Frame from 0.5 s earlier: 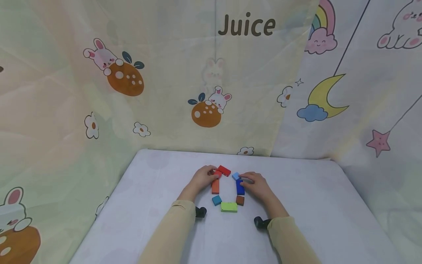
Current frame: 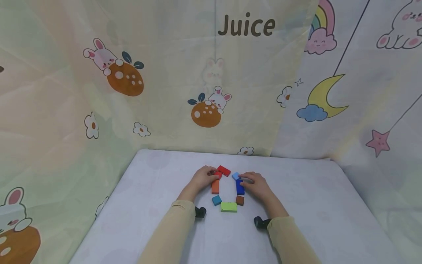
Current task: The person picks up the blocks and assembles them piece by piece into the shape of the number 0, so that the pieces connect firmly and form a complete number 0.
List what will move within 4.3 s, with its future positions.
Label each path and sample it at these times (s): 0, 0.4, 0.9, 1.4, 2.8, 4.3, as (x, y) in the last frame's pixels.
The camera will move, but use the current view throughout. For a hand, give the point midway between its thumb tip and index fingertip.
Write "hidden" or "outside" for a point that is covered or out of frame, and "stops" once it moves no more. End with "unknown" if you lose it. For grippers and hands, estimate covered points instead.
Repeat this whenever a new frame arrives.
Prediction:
right hand: (241, 180) (241, 180) (241, 180) (241, 177) (229, 173) (232, 173)

